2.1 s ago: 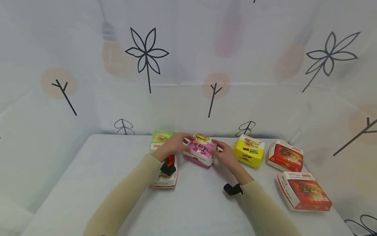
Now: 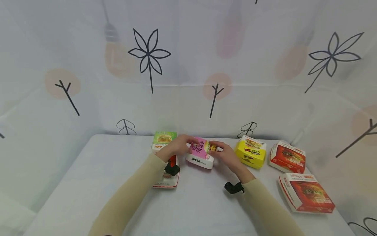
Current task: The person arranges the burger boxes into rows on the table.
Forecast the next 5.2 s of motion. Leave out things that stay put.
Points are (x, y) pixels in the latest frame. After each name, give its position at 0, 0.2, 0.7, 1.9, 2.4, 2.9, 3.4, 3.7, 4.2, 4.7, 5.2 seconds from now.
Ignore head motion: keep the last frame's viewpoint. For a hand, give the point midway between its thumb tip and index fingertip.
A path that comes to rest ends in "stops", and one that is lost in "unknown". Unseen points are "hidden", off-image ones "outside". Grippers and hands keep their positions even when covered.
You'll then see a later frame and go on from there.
right hand: (214, 148) (215, 148) (215, 148) (217, 150) (216, 152) (213, 151) (211, 150) (212, 149) (214, 149) (220, 147) (241, 142)

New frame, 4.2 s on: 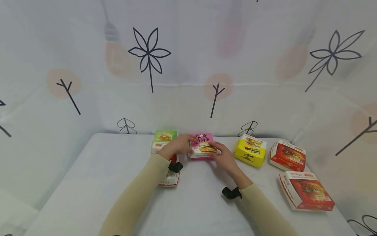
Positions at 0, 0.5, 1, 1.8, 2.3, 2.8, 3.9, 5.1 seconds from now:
yellow and white burger box: (250, 150) (250, 150) (250, 150) (250, 151) (248, 154) (240, 162) (226, 177) (215, 178)
right hand: (214, 148) (220, 146) (242, 141) (262, 141) (257, 148) (250, 157) (234, 172) (223, 173)

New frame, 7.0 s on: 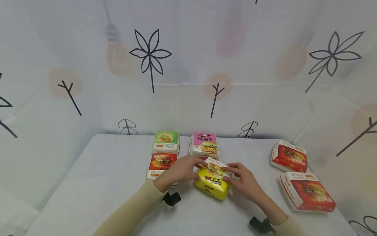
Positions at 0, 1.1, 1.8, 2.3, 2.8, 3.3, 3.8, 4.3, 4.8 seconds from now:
left hand: (210, 174) (218, 175) (217, 175) (219, 182) (212, 181) (210, 176) (206, 179) (206, 179) (211, 180)

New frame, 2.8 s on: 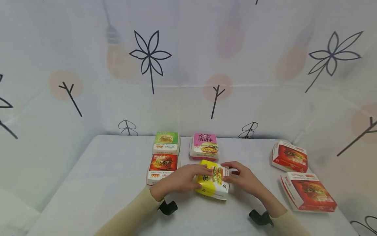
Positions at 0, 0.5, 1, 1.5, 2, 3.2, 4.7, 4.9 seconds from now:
yellow and white burger box: (214, 179) (215, 180) (215, 179) (213, 179) (212, 178) (209, 175) stops
right hand: (226, 172) (225, 175) (225, 174) (226, 175) (224, 177) (219, 179) (269, 149) (282, 144)

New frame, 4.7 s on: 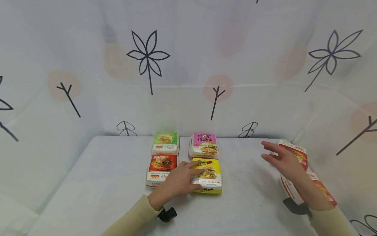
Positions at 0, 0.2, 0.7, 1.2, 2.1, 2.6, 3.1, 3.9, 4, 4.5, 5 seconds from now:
red and white burger box: (290, 156) (290, 156) (290, 156) (290, 156) (263, 155) (250, 152) (246, 152) stops
right hand: (268, 149) (282, 143) (301, 139) (305, 149) (275, 150) (262, 147) (257, 146) (255, 146) stops

